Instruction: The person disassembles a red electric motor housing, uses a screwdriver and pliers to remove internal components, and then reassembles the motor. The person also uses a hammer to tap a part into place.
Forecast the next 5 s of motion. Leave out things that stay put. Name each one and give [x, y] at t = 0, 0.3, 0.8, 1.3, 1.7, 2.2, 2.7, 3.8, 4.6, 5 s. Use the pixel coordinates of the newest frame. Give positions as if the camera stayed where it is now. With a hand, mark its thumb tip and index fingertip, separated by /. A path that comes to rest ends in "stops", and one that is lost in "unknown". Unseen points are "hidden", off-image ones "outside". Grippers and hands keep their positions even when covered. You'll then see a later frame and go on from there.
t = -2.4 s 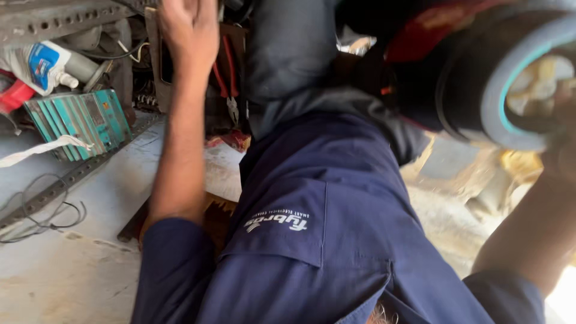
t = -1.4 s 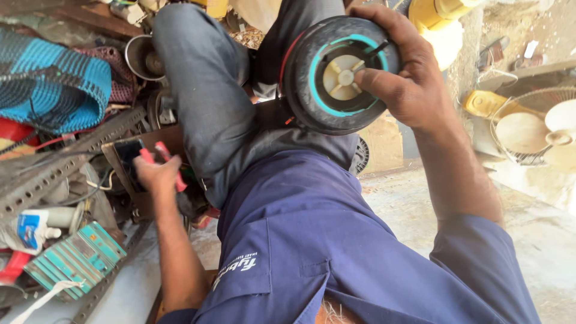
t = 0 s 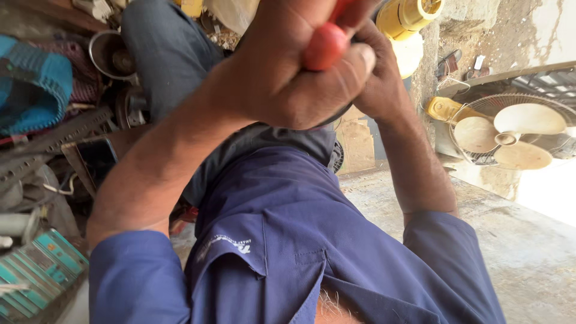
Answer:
red and black mixer motor housing: [335, 110] [352, 59] [340, 61] [325, 63] [317, 63] [331, 65] [306, 71] outside outside [575, 14]
red-handled pliers: [331, 34] [341, 46] [310, 15] [137, 145] hidden hidden hidden hidden hidden hidden
left hand: [368, 50]/outside [347, 65]/[374, 17] [305, 45]/outside [145, 141]/[125, 141] [151, 148]/[142, 155] [259, 90]/[236, 36] [281, 59]/[280, 10] [485, 171]/outside outside [443, 96]/outside
right hand: [322, 67]/[327, 30] [324, 69]/[332, 29] [328, 55]/[332, 7] [357, 85]/[359, 61] [348, 91]/[344, 47] [350, 61]/[353, 15] [371, 78]/[352, 68] [544, 88]/[522, 28] [562, 113]/[544, 38] [574, 91]/[563, 24]

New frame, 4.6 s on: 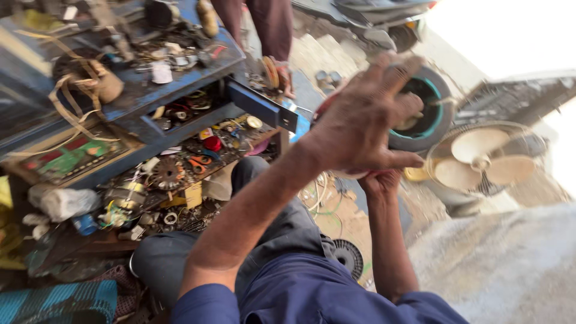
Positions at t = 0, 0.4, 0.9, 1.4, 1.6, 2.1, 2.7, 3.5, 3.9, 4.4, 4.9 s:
red and black mixer motor housing: [405, 112] [380, 104] [421, 25] [404, 31] [400, 22] [403, 23] [373, 34] [366, 50] [368, 50] [381, 41] [356, 29]
left hand: [421, 167]/[413, 109] [311, 173]/[292, 122] [164, 254]/[162, 242] [178, 242]/[175, 234] [179, 242]/[176, 235] [180, 245]/[176, 238] stops
right hand: [410, 144]/[376, 119] [413, 130]/[383, 108] [423, 77]/[398, 51] [414, 77]/[388, 51] [413, 69]/[389, 42] [411, 67]/[383, 46] [395, 73]/[369, 52] [390, 70]/[362, 51] [393, 68]/[366, 52] [397, 76]/[373, 58] [383, 53]/[355, 37]

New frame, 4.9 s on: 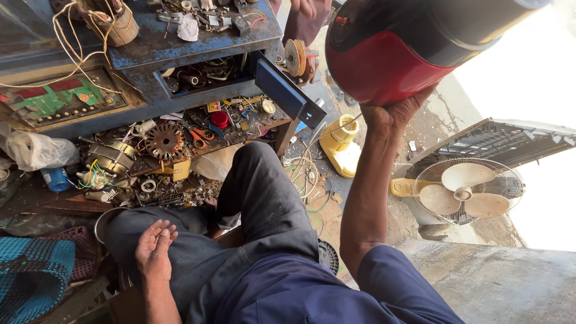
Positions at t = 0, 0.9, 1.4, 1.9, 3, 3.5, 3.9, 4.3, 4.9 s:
red and black mixer motor housing: [419, 43] [379, 49] hidden hidden hidden hidden hidden hidden hidden
small red cup: [219, 119] [219, 119] [219, 119] [219, 119] [219, 119] [219, 119] [222, 118] [212, 110] [211, 193]
left hand: [166, 228]/[161, 217] [165, 231]/[160, 220] [167, 233]/[162, 224] [166, 236]/[161, 227] [181, 227]/[173, 217] [222, 122]/[218, 105] [228, 126]/[219, 107] [213, 113]/[212, 104] [214, 198]/[208, 183]
right hand: [440, 77]/[413, 51] [416, 56]/[386, 34] unknown

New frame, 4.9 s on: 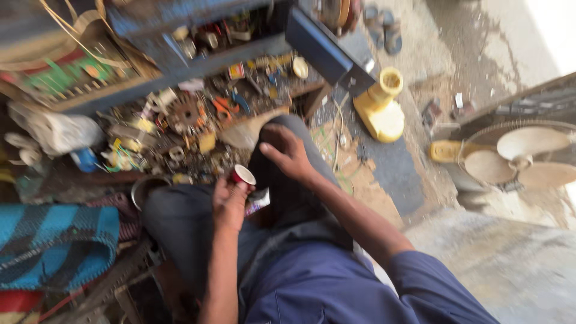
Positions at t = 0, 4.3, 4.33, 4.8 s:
left hand: [245, 178]/[237, 160] outside outside outside
right hand: [265, 147]/[265, 127] [299, 153]/[290, 145] [299, 154]/[290, 146] [294, 158]/[286, 149]

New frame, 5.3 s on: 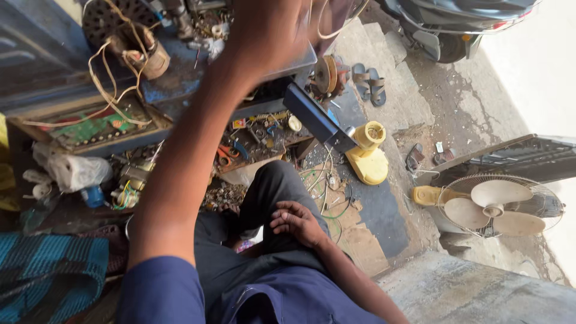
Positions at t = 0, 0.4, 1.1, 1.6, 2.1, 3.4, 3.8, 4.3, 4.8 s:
left hand: [313, 64]/[285, 57] [221, 213]/[221, 204] [207, 247]/[206, 235] [207, 246]/[206, 234] [205, 249]/[203, 238] [201, 253]/[198, 244] [202, 251]/[200, 241] [205, 246]/[204, 235] [207, 245]/[204, 233]
right hand: [283, 213]/[276, 204] [280, 220]/[272, 211] [277, 222]/[270, 213] [277, 220]/[271, 210] [449, 134]/[458, 152] [269, 257]/[261, 249] [269, 254]/[262, 245] [508, 253]/[514, 172] [544, 307]/[551, 203]

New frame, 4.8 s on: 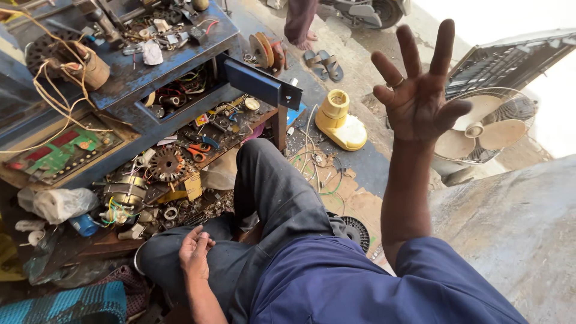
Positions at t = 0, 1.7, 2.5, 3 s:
right hand: [471, 109]/[445, 29] [382, 21]/outside [296, 188]/[283, 189] [291, 187]/[280, 189]

